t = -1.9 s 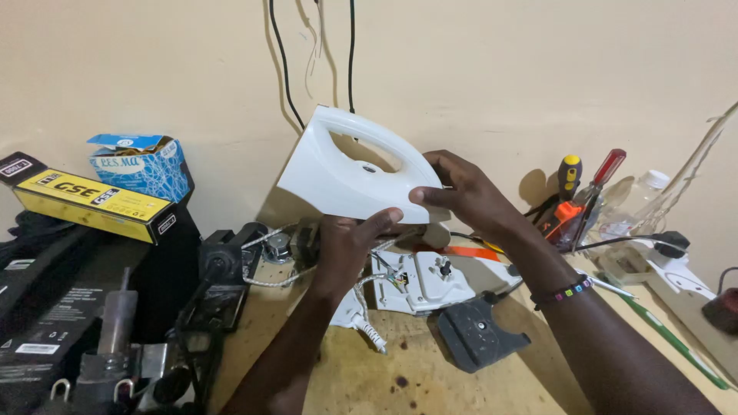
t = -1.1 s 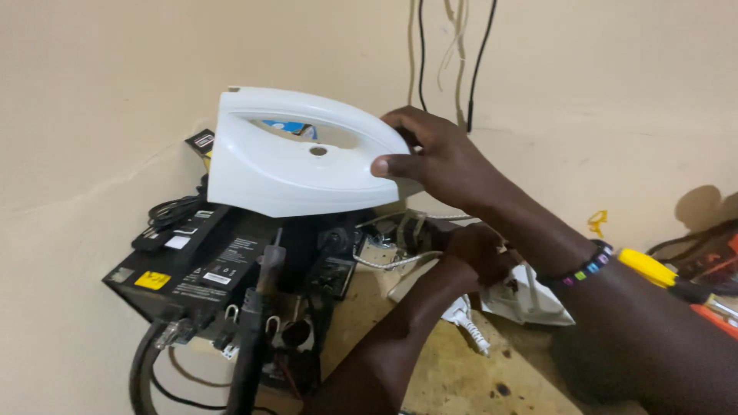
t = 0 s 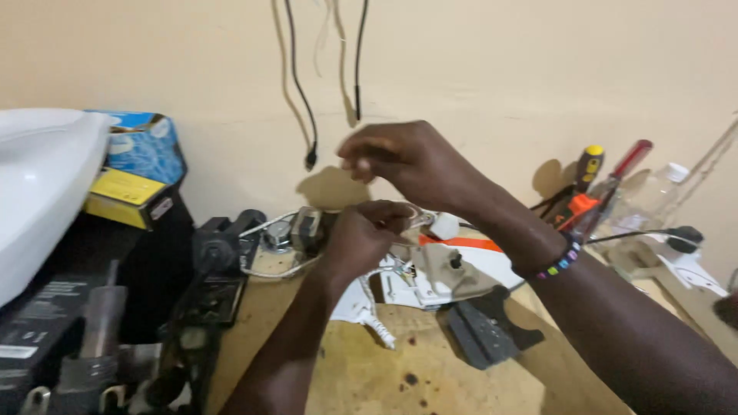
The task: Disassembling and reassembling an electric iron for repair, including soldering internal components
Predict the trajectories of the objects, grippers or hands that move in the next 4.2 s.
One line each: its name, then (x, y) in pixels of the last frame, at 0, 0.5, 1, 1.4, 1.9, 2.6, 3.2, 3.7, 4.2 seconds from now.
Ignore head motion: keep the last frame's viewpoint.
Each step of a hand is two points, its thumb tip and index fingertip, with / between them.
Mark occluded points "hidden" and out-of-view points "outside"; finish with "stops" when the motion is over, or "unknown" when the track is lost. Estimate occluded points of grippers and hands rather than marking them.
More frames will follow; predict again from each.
dark grey notched cover plate: (489, 330) (489, 330) (486, 311) (435, 244) (438, 247) (436, 256) (434, 255) (434, 225) (440, 234)
left hand: (417, 226)/(412, 203) (404, 230)/(412, 221) (422, 235)/(422, 237) (398, 234)/(418, 218) (426, 281)/(435, 216) (434, 305)/(427, 222) (426, 298)/(420, 226) (427, 258)/(444, 195) (439, 258)/(436, 208)
right hand: (358, 162)/(338, 154) (503, 297)/(476, 250) (518, 345)/(462, 281) (453, 283)/(423, 221) (454, 284)/(424, 221) (456, 297)/(432, 228) (480, 285)/(448, 215) (465, 249)/(454, 186) (457, 245)/(456, 216)

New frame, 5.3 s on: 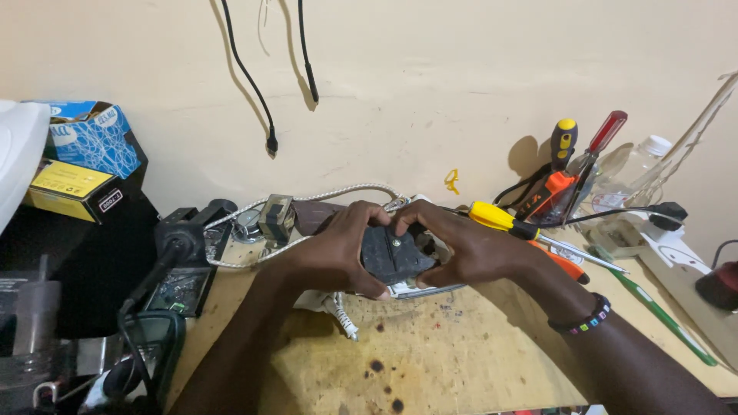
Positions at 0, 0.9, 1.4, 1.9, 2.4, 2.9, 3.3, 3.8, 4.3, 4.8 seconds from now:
dark grey notched cover plate: (394, 254) (392, 253) (395, 253) (396, 254) (394, 258) (379, 256) (380, 257) (382, 258) (385, 260) (386, 264)
left hand: (386, 305)/(383, 224) (379, 313)/(377, 227) (387, 262)/(396, 226) (396, 256)/(396, 223) (401, 243)/(395, 222) (383, 250)/(385, 222) (387, 247)/(389, 220) (391, 233)/(397, 221) stops
right hand: (418, 285)/(398, 234) (414, 288)/(397, 234) (430, 283)/(407, 230) (433, 282)/(407, 230) (430, 281)/(403, 230) (420, 284)/(396, 230) (417, 281)/(399, 233) (418, 283)/(401, 235) (418, 249)/(405, 229) (396, 248)/(388, 242)

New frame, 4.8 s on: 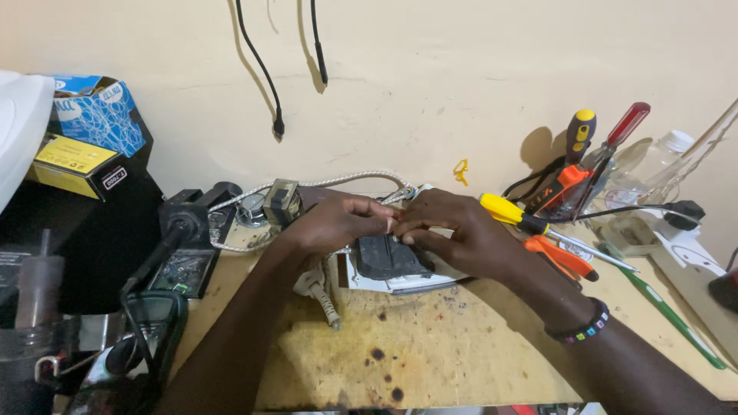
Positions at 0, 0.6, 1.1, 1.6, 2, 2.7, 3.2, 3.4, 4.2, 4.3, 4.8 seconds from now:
black corded soldering iron: (161, 250) (161, 250) (161, 250) (161, 250) (161, 250) (161, 250) (161, 250) (161, 250) (161, 250) (161, 250) (143, 257)
left hand: (395, 220)/(397, 212) (401, 225)/(401, 218) (398, 222)/(402, 216) (379, 196)/(381, 214) (384, 214)/(388, 218) (385, 274)/(387, 218) (406, 255)/(402, 217) (388, 210)/(387, 203) (385, 193)/(381, 193) (387, 195)/(383, 195) (401, 224)/(400, 220)
right hand: (404, 238)/(396, 231) (403, 234)/(406, 231) (395, 238)/(406, 233) (405, 279)/(390, 209) (407, 283)/(388, 210) (410, 280)/(391, 211) (424, 242)/(413, 189) (488, 157)/(474, 160) (345, 182)/(347, 180) (283, 203)/(287, 196) (160, 259)/(146, 256)

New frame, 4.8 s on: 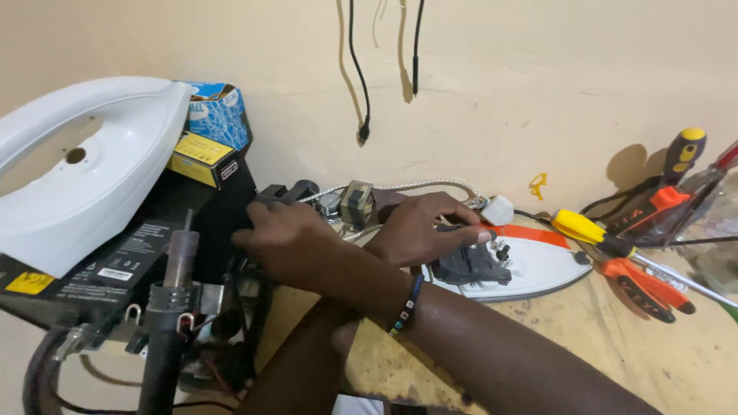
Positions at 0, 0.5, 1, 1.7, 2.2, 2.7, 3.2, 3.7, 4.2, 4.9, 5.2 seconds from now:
dark grey notched cover plate: (467, 259) (480, 254) (435, 195) (434, 202) (440, 195) (443, 198) (446, 201) (451, 203) (453, 202) (480, 228) (486, 258)
black corded soldering iron: (244, 244) (342, 203) (600, 187) (571, 218) (533, 217) (527, 215) (521, 216) (518, 219) (517, 220) (616, 179) (602, 184)
left hand: (486, 234)/(481, 229) (470, 271)/(483, 226) (422, 175)/(423, 194) (422, 180)/(456, 182) (437, 176)/(452, 166) (438, 182)/(450, 178) (445, 184)/(462, 178) (458, 191)/(470, 179) (457, 194)/(464, 179) (490, 269)/(490, 200) (484, 294)/(509, 222)
right hand: (258, 248)/(247, 243) (332, 201)/(322, 183) (627, 175)/(609, 179) (567, 214)/(572, 209) (548, 192)/(538, 203) (527, 196)/(527, 205) (514, 201)/(519, 210) (507, 204)/(516, 209) (504, 209)/(513, 210) (624, 164)/(630, 174) (599, 173)/(611, 178)

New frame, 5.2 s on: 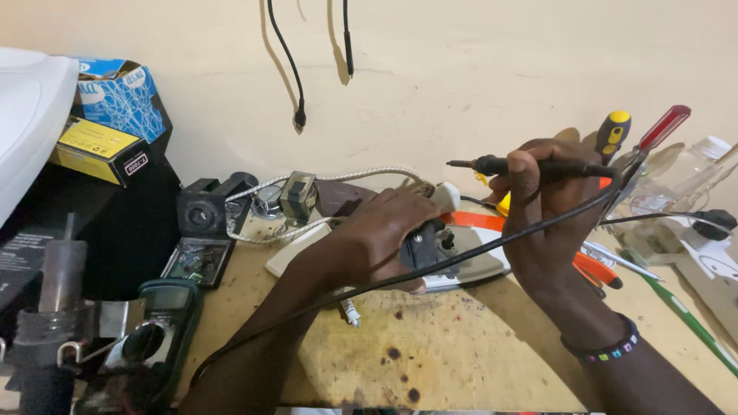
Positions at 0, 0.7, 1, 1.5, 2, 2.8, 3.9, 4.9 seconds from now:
dark grey notched cover plate: (424, 247) (422, 245) (430, 233) (426, 243) (425, 253) (412, 240) (418, 246) (413, 242)
black corded soldering iron: (528, 167) (479, 158) (257, 175) (166, 234) (176, 232) stops
left hand: (424, 284)/(447, 208) (419, 285)/(436, 219) (418, 247)/(436, 223) (426, 265)/(435, 211) (421, 277)/(406, 251) (409, 285)/(410, 212) (408, 303)/(408, 209) (402, 202)/(390, 184)
right hand: (524, 155)/(536, 160) (473, 145)/(473, 162) (242, 188)/(244, 184) (162, 219)/(145, 207) (372, 186)/(361, 166) (436, 278)/(413, 210) (451, 288)/(420, 215) (456, 267)/(432, 190)

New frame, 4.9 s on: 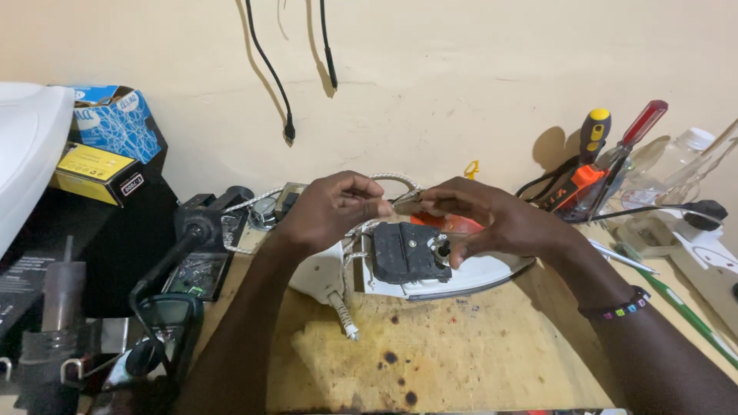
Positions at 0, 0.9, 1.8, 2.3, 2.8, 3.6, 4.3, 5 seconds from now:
white plastic iron housing with handle: (28, 148) (28, 148) (28, 148) outside (460, 168) (551, 154) (464, 212) (446, 223)
left hand: (392, 212)/(382, 194) (358, 178)/(354, 190) (299, 195)/(289, 205) (355, 173)/(349, 182) (369, 184)/(374, 184) (384, 308)/(382, 216) (376, 304)/(379, 222) (375, 294)/(373, 194)
right hand: (449, 272)/(423, 198) (338, 311)/(339, 311) (9, 96)/outside outside (508, 156)/(493, 139) (567, 161)/(542, 136) (517, 200)/(500, 167) (497, 209)/(487, 185)

